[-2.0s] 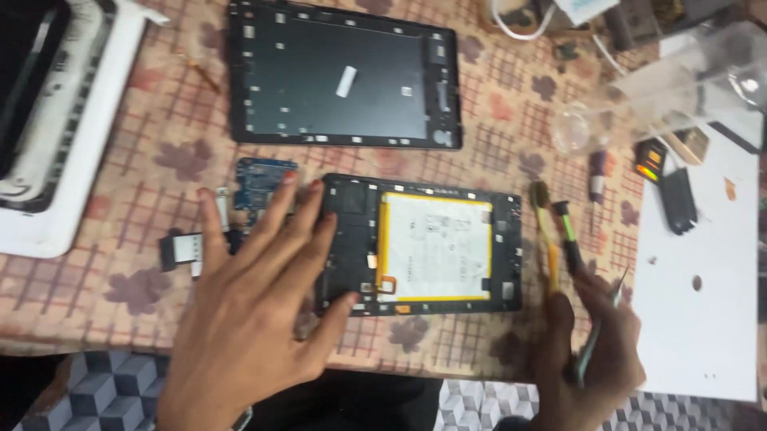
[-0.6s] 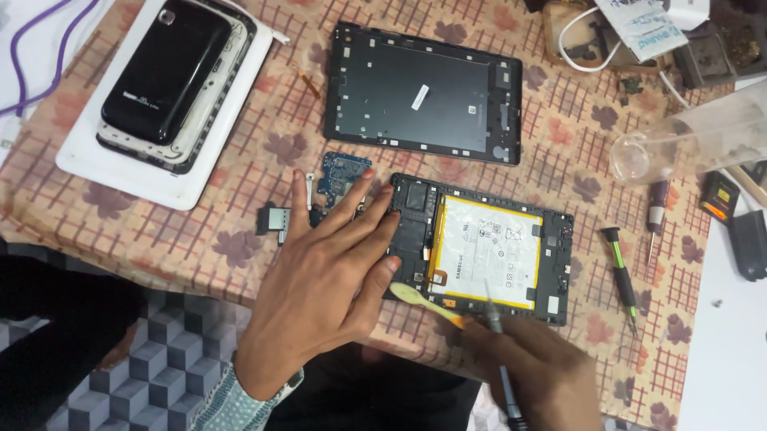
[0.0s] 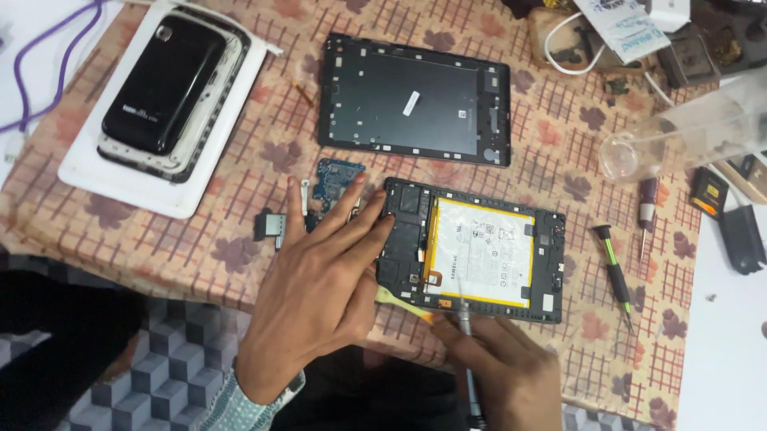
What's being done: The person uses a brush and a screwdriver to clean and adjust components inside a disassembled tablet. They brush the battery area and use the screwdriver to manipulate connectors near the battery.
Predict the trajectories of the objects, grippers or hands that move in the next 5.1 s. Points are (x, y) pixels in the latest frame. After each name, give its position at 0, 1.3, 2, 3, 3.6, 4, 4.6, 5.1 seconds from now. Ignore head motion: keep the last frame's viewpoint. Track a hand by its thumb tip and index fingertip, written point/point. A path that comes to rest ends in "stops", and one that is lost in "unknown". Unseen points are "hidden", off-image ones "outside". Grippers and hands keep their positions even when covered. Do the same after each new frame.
orange and yellow toothbrush: (439, 322) (589, 269) stops
gray metal precision screwdriver: (469, 365) (466, 349) (462, 352) (465, 355) (460, 352) stops
left hand: (364, 271)/(380, 223) (384, 282)/(384, 225) stops
right hand: (470, 349)/(448, 318) (440, 332)/(448, 317) (428, 334)/(436, 318) (423, 325)/(432, 311) (423, 329)/(431, 313) stops

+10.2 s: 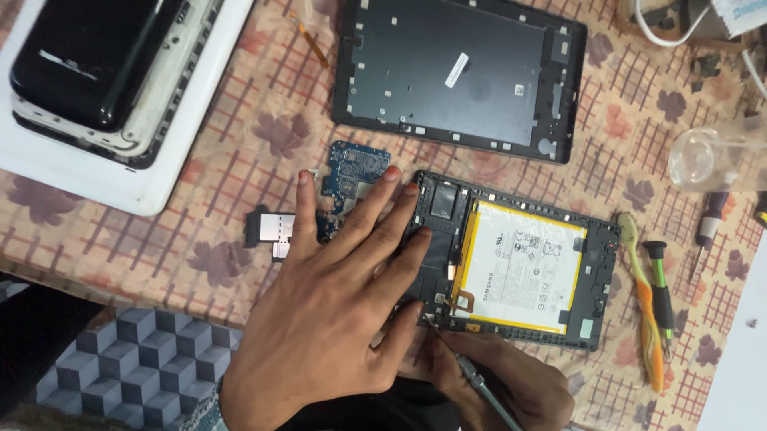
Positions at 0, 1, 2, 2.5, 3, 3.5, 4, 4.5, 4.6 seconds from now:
gray metal precision screwdriver: (482, 388) (480, 385) (485, 387) (484, 388) (479, 388) (477, 385) (486, 388) outside (701, 420)
right hand: (434, 354)/(448, 334) (438, 352)/(450, 332) (440, 354)/(455, 329) (441, 346)/(456, 325) (433, 352)/(445, 332) (430, 349)/(442, 331) (443, 347)/(459, 329) (670, 355)/(642, 344) (678, 357)/(691, 348)

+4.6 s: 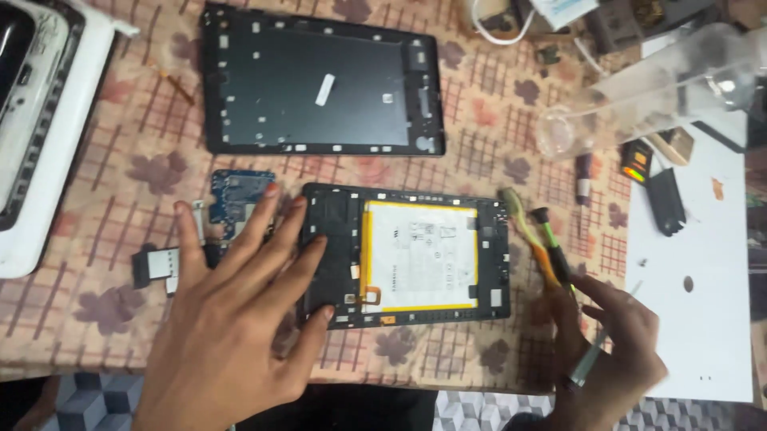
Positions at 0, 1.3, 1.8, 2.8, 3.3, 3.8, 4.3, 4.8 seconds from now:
orange and yellow toothbrush: (546, 268) (421, 341) (401, 337) (529, 242) stops
gray metal precision screwdriver: (596, 348) hidden (460, 379) (488, 366) (403, 362) stops
left hand: (326, 311)/(316, 246) (296, 298)/(308, 242) (292, 298)/(312, 247) (311, 311)/(310, 237) (315, 305)/(310, 239) stops
right hand: (569, 298)/(578, 289) (444, 348)/(443, 335) (431, 348)/(418, 325) (437, 334)/(439, 319) (371, 341)/(388, 329) (367, 342)/(381, 334) (370, 339)/(384, 329) (368, 341)/(378, 332)

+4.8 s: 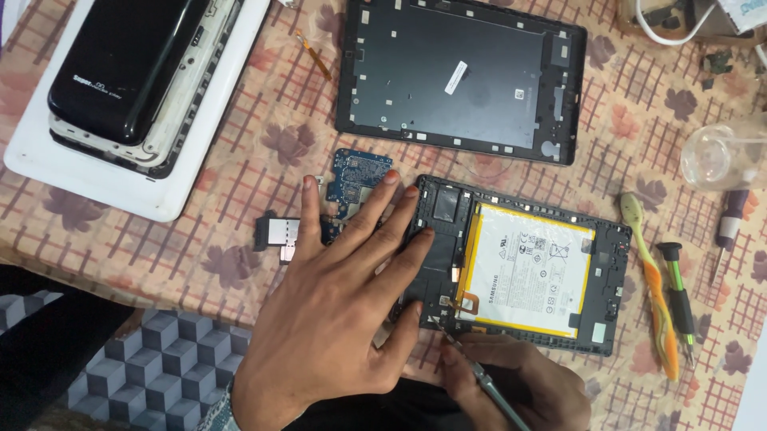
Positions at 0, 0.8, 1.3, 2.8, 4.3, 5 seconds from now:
orange and yellow toothbrush: (654, 284) (654, 284) (654, 284) (654, 284) (535, 364) (522, 351)
gray metal precision screwdriver: (490, 387) (487, 398) (516, 408) (530, 355) (602, 429) outside
left hand: (413, 308)/(416, 240) (414, 313)/(419, 244) (413, 314)/(421, 248) (411, 311)/(416, 244) (407, 306)/(418, 245) (390, 302)/(414, 249)
right hand: (454, 356)/(466, 350) (445, 361)/(465, 355) (468, 350)/(483, 350) (470, 332)/(479, 328) (560, 381)/(556, 370) (553, 369)/(539, 360)

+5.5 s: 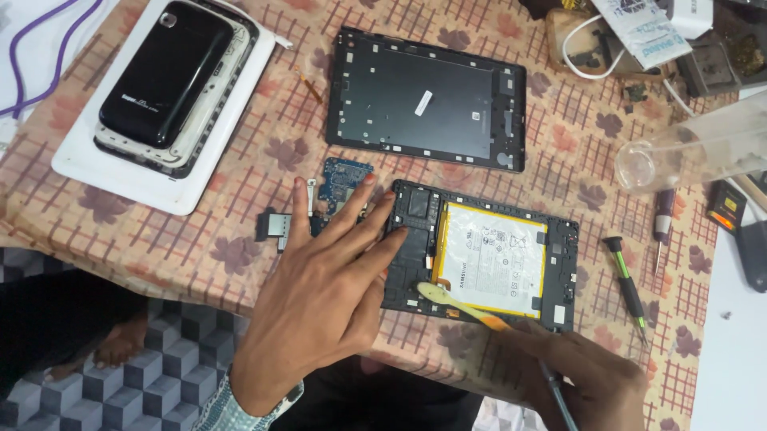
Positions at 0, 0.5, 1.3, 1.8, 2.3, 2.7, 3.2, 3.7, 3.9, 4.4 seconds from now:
orange and yellow toothbrush: (496, 324) (503, 316) (581, 248) stops
gray metal precision screwdriver: (556, 390) (578, 394) (471, 377) (468, 364) stops
left hand: (374, 278)/(396, 237) (383, 281)/(398, 238) (391, 305)/(400, 244) (392, 299)/(399, 245) stops
right hand: (517, 359)/(508, 336) (536, 355)/(530, 340) (447, 353)/(452, 341) (440, 343)/(451, 334) stops

